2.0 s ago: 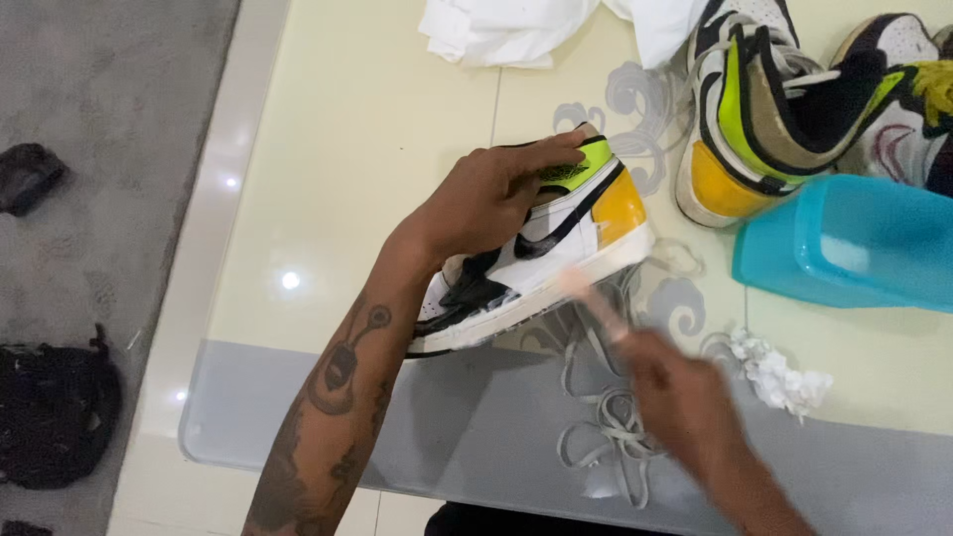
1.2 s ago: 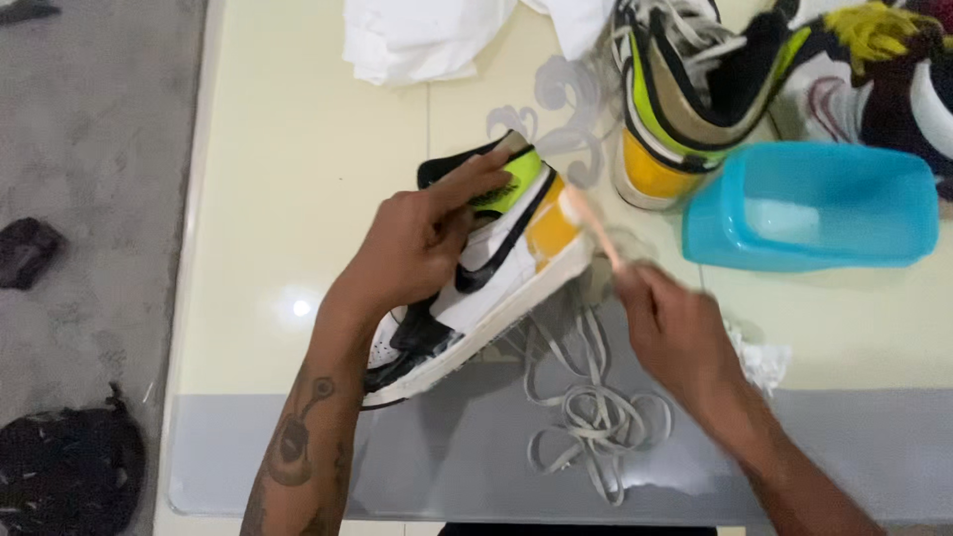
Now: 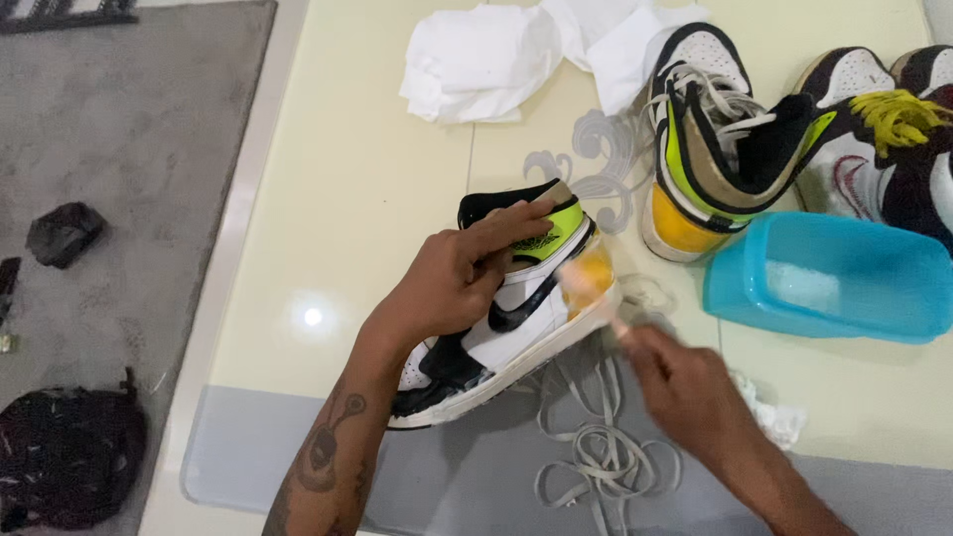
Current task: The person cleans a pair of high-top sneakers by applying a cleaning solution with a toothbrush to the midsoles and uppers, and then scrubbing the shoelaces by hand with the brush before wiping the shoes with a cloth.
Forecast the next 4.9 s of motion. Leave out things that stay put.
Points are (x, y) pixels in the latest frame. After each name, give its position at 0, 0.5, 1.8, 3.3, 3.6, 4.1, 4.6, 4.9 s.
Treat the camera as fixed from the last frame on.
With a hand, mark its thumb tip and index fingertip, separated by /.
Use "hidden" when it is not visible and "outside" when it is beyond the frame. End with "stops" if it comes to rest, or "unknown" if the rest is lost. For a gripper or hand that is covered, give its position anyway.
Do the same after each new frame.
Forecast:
unlaced white, black, lime and yellow high-top sneaker: (509, 310) (507, 312) (498, 289) (498, 303) stops
pink toothbrush: (608, 316) (620, 310) (533, 366) (635, 311) (567, 365) (595, 333) (533, 380) (542, 385)
left hand: (497, 260)/(550, 228) (501, 258)/(550, 230) (487, 229)/(532, 202) (489, 243)/(538, 217) (490, 244)/(540, 218) (493, 250)/(544, 222) (495, 248)/(541, 226) (494, 238)/(540, 220)
right hand: (628, 348)/(618, 345) (641, 352)/(631, 356) (556, 407)/(549, 402) (652, 360)/(641, 373) (591, 407)/(586, 392) (620, 378)/(631, 379) (565, 423)/(565, 408) (571, 426)/(567, 419)

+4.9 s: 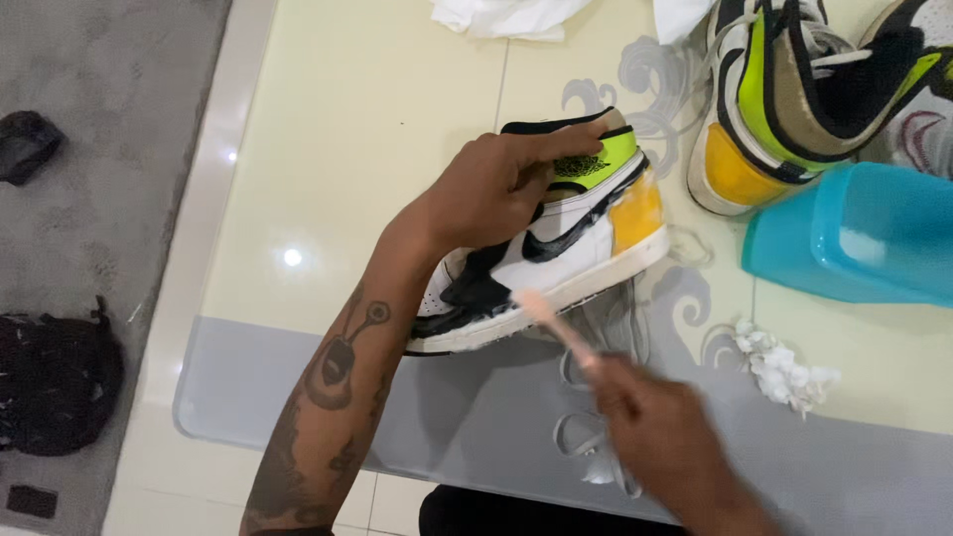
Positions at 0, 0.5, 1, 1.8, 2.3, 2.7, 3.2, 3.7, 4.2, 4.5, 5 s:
pink toothbrush: (566, 337) (581, 322) (665, 279) (510, 339) (532, 342) (530, 340) (599, 320) (683, 246) (647, 279) (630, 293) (660, 293)
left hand: (542, 170)/(596, 152) (536, 165)/(596, 141) (546, 168)/(603, 147) (537, 164)/(594, 143) (527, 162)/(581, 143) (533, 163)/(584, 143) (536, 172)/(594, 146) (549, 175)/(611, 136) (546, 178)/(603, 150) stops
right hand: (595, 379)/(589, 372) (609, 368)/(594, 343) (677, 328)/(665, 331) (547, 389)/(534, 363) (564, 378)/(560, 366) (552, 371)/(557, 374) (621, 362)/(605, 350) (699, 270)/(685, 305) (663, 318)/(663, 340) (641, 332)/(642, 347) (676, 342)/(670, 359)

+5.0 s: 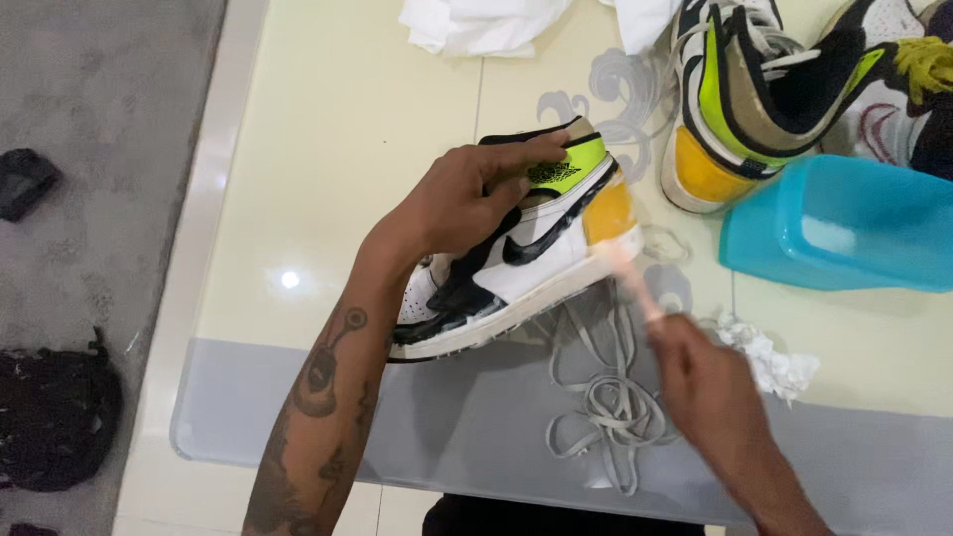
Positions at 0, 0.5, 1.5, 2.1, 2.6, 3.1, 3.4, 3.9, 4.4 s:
pink toothbrush: (640, 292) (620, 288) (524, 341) (608, 302) (638, 227) (627, 273) (635, 246) (574, 304) (551, 333)
left hand: (519, 179)/(568, 158) (515, 173)/(555, 149) (511, 174)/(553, 151) (514, 180)/(557, 153) (526, 182)/(575, 139) (529, 191)/(567, 156) (523, 192)/(568, 160) (521, 185)/(559, 147) (526, 173)/(565, 144)
right hand: (658, 339)/(654, 355) (636, 337)/(627, 341) (541, 374)/(551, 386) (629, 347)/(612, 339) (655, 251)/(647, 284) (646, 316)/(635, 317) (657, 290)/(651, 285) (597, 347)/(597, 351) (576, 379)/(569, 375)

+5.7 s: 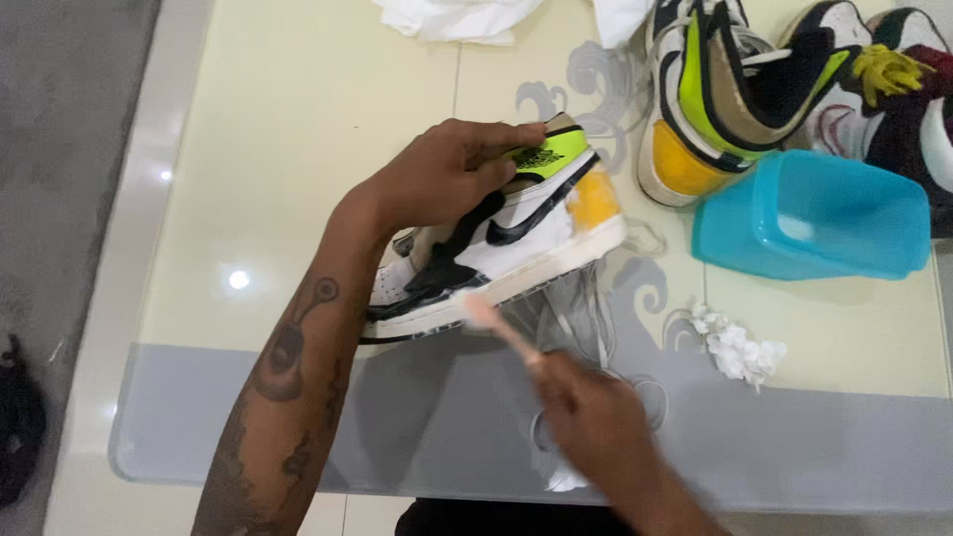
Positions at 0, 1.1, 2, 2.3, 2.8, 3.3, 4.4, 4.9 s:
unlaced white, black, lime and yellow high-top sneaker: (503, 238) (501, 242) (505, 246) (510, 253) (535, 275) (572, 298) (504, 308) (574, 270)
pink toothbrush: (514, 339) (642, 277) (649, 273) (642, 236) (657, 276) (657, 289) (607, 331) (681, 287)
left hand: (507, 164)/(546, 142) (511, 165)/(548, 129) (512, 170)/(552, 133) (520, 185)/(560, 135) (557, 216)/(595, 170) (773, 270)/(736, 235) (621, 241)/(617, 214) (602, 199)/(629, 180)
right hand: (537, 378)/(550, 386) (651, 315)/(640, 333) (658, 308)/(644, 331) (651, 266)/(640, 300) (667, 305)/(652, 346) (671, 323)/(656, 366) (597, 372)/(579, 411) (681, 315)/(667, 366)

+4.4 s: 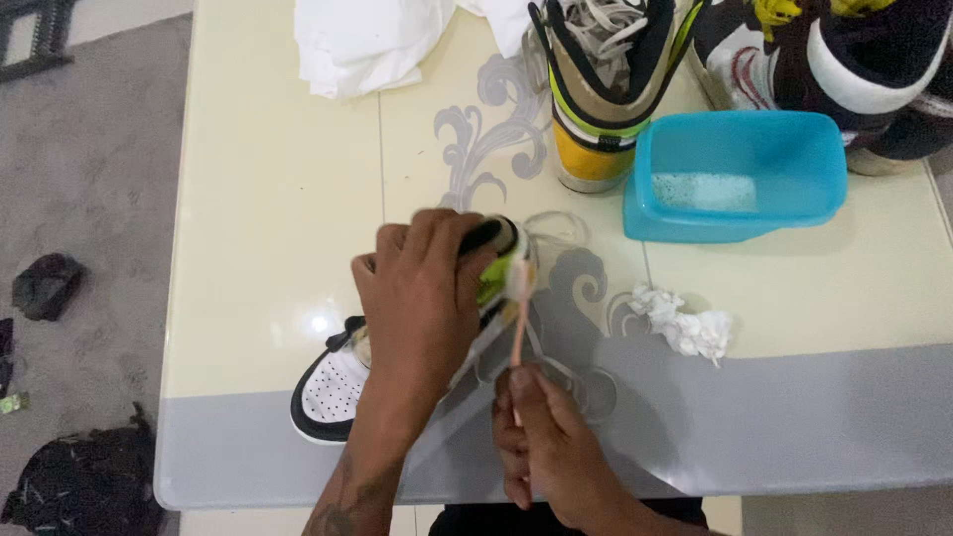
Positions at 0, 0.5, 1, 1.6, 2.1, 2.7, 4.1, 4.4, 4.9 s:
unlaced white, black, lime and yellow high-top sneaker: (410, 328) (429, 286) (405, 299) (368, 306) (314, 323) (327, 303) (368, 294) stops
pink toothbrush: (520, 331) (567, 278) (541, 302) (491, 344) (395, 401) (387, 388) (757, 192) (713, 182) (761, 168)
left hand: (487, 249)/(481, 224) (394, 228)/(405, 208) (398, 318)/(402, 342) (404, 404)/(291, 371) (219, 422)/(206, 376) (256, 410)/(236, 364) (676, 244)/(674, 207) (659, 225)/(670, 199) (656, 209)/(658, 205)
right hand: (511, 372)/(502, 411) (570, 305)/(568, 357) (552, 341)/(548, 387) (511, 380)/(508, 416) (432, 439)/(422, 422) (414, 421)/(432, 416) (798, 205)/(805, 224) (755, 157)/(765, 177) (846, 209)/(810, 193)

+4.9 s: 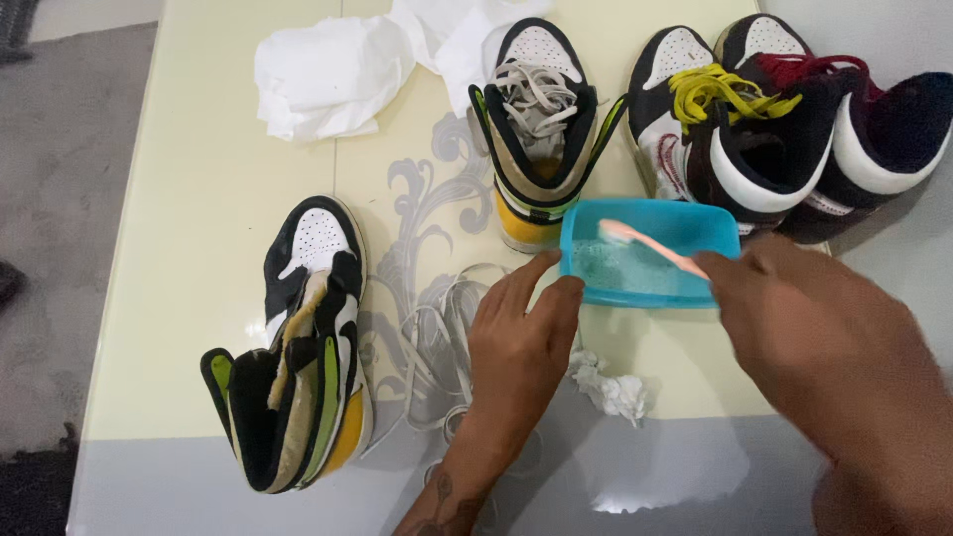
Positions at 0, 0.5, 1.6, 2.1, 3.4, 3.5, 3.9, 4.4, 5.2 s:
unlaced white, black, lime and yellow high-top sneaker: (298, 350) (298, 350) (298, 350) (236, 362) (243, 352) (239, 356) (248, 352) (268, 327) (272, 342)
pink toothbrush: (667, 253) (667, 293) (470, 332) (329, 437) (316, 336) (325, 431) (354, 338) (329, 373) (309, 400)
left hand: (569, 290)/(571, 286) (574, 299)/(575, 285) (369, 445)/(183, 475) (131, 442)/(106, 404) (123, 448)/(130, 405) (124, 452)/(125, 412) (129, 444)/(127, 404) (126, 392)/(128, 346) (158, 412)/(155, 352)
right hand: (735, 299)/(707, 280) (702, 370)/(692, 310) (512, 386)/(489, 356) (382, 461)/(348, 435) (374, 353)/(334, 330) (404, 436)/(339, 429) (419, 337)/(368, 329) (393, 362)/(339, 363) (374, 366)/(319, 382)

